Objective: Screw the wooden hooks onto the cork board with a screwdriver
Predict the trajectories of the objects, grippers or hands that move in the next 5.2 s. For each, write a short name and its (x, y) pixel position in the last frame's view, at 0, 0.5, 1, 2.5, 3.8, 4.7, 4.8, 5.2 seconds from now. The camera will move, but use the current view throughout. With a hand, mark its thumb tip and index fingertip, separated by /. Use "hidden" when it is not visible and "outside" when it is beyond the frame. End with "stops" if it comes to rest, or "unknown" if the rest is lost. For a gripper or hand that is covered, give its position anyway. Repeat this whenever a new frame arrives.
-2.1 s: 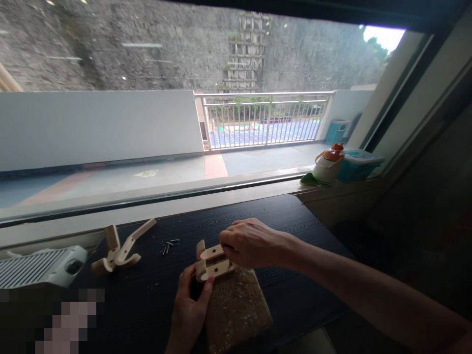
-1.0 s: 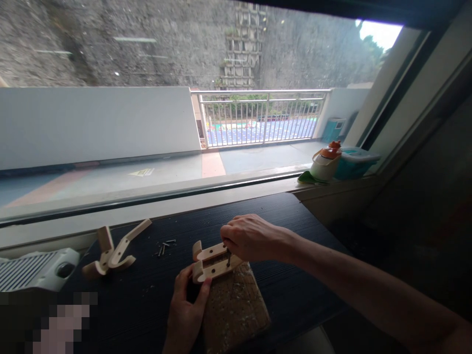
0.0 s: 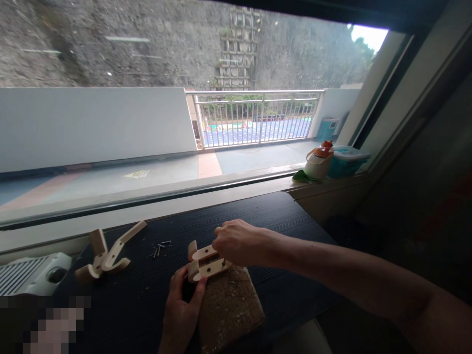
right hand: (225, 250)/(226, 255) (225, 254)/(221, 257) (226, 252)/(220, 250) (216, 248)/(224, 243) (216, 249)/(227, 241) (222, 248)/(222, 250) (216, 246)/(225, 243) (208, 249)/(212, 251)

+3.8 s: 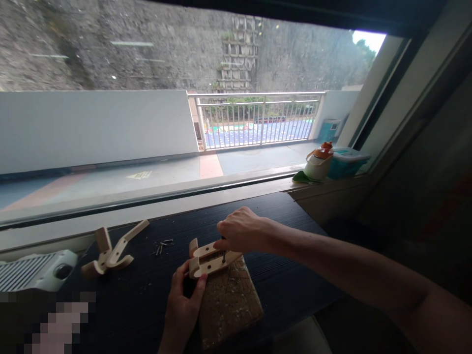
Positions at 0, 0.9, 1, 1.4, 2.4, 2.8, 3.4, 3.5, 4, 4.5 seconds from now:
black-handled screwdriver: (223, 253) (223, 256) (224, 252) (220, 254) (207, 259) (207, 259) (267, 218) (266, 224) (266, 229) (269, 224)
wooden hook: (103, 255) (103, 255) (103, 255) (103, 255) (103, 255) (103, 255) (103, 255) (103, 255) (99, 260) (110, 243)
left hand: (203, 273)/(193, 261) (203, 272)/(193, 262) (203, 272)/(193, 261) (203, 272)/(194, 261) (203, 273)/(195, 262) (202, 275)/(194, 263) (136, 287)/(133, 273) (97, 284)/(93, 275) (92, 265)/(82, 265) (72, 274)/(76, 267)
right hand: (216, 245)/(227, 238) (222, 245)/(222, 247) (216, 243)/(225, 241) (208, 245)/(212, 248) (205, 248)/(206, 252) (209, 242)/(218, 247) (275, 219)/(272, 218) (273, 226)/(271, 223) stops

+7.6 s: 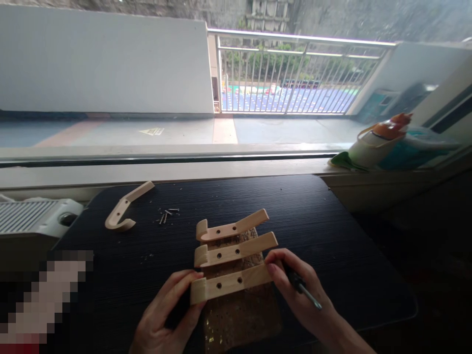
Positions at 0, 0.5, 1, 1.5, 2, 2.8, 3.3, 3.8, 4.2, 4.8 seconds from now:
black-handled screwdriver: (299, 284) (317, 326) (301, 306) (306, 294) (304, 296) (303, 284) (314, 277) (297, 278) (297, 278) (294, 274)
wooden hook: (230, 283) (237, 323) (230, 297) (230, 291) (231, 291) (235, 290) (235, 291) (232, 291) stops
right hand: (270, 266)/(268, 270) (283, 300)/(279, 308) (273, 280)/(267, 281) (271, 271)/(266, 277) (273, 270)/(267, 277) (276, 268)/(268, 271) (282, 265)/(272, 266) (274, 267)/(266, 268) (271, 268)/(265, 270) (269, 270)/(264, 272)

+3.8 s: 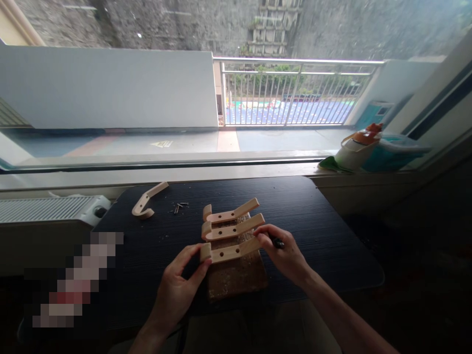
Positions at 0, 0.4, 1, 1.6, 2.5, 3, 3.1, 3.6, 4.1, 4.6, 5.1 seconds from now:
black-handled screwdriver: (277, 243) (277, 244) (276, 242) (272, 241) (270, 242) stops
left hand: (208, 259)/(206, 247) (208, 261)/(207, 249) (209, 260)/(206, 249) (179, 245)/(182, 234) (200, 190)/(197, 187) (216, 249)/(222, 245) (216, 251)/(224, 247) (219, 254)/(229, 256) (222, 252)/(229, 258) (225, 250)/(230, 259) (225, 249)/(231, 256)
right hand: (261, 236)/(255, 238) (258, 238)/(255, 240) (257, 239)/(254, 242) (258, 243)/(253, 243) stops

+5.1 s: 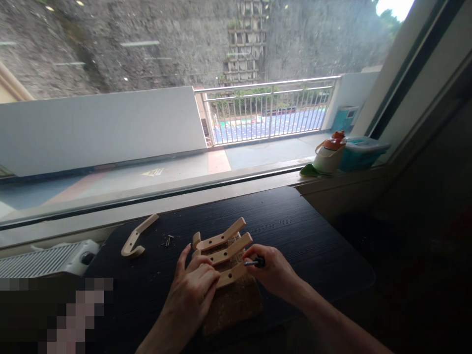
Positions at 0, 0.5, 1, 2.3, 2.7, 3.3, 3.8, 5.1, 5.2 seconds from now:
black-handled screwdriver: (257, 263) (255, 262) (256, 263) (268, 252) (265, 257) (260, 265) stops
wooden hook: (226, 277) (235, 273) (236, 272) (226, 274) (223, 280) stops
left hand: (216, 277)/(222, 283) (231, 273)/(237, 277) (231, 271)/(237, 279) (190, 273)/(194, 270) (189, 274)/(194, 272) (213, 283)/(222, 290) (213, 284)/(219, 288) (212, 284)/(221, 284) (211, 283)/(222, 274)
right hand: (249, 266)/(244, 263) (247, 266)/(244, 263) (248, 266)/(244, 263) (253, 252)/(247, 255) (250, 258)/(244, 261) (250, 265)/(246, 266) (249, 267)/(244, 266) (249, 269)/(244, 268) (247, 270)/(243, 267)

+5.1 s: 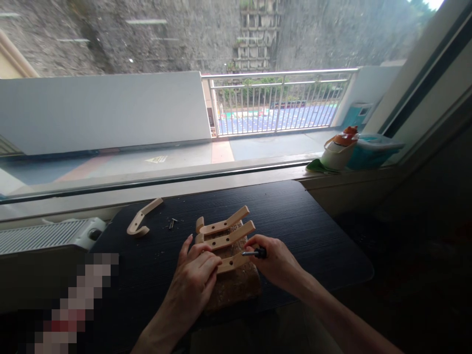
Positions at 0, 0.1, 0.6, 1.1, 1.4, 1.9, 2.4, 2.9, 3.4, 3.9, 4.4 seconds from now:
black-handled screwdriver: (258, 253) (259, 253) (271, 257) (235, 264) (229, 266) (228, 267) (224, 264) (218, 260) (218, 255) (217, 256) (213, 257)
wooden hook: (227, 265) (226, 265) (224, 265) (220, 268) (217, 270) (217, 271) (217, 271) (209, 272) (216, 268) stops
left hand: (215, 266)/(224, 266) (214, 265)/(225, 258) (212, 263)/(225, 245) (212, 264)/(224, 246) (210, 263)/(223, 245) (212, 263)/(224, 247) (214, 265)/(228, 254) (195, 278)/(191, 256) (206, 274)/(207, 255) (213, 267)/(211, 252) (213, 266)/(213, 257)
right hand: (251, 255)/(246, 253) (249, 256)/(245, 253) (274, 264)/(262, 249) (238, 272)/(239, 275) (231, 273)/(237, 277) (230, 273)/(230, 277) (226, 270)/(222, 278) (220, 264)/(221, 272) (222, 258)/(223, 265) (221, 262)/(226, 268) (217, 264)/(224, 269)

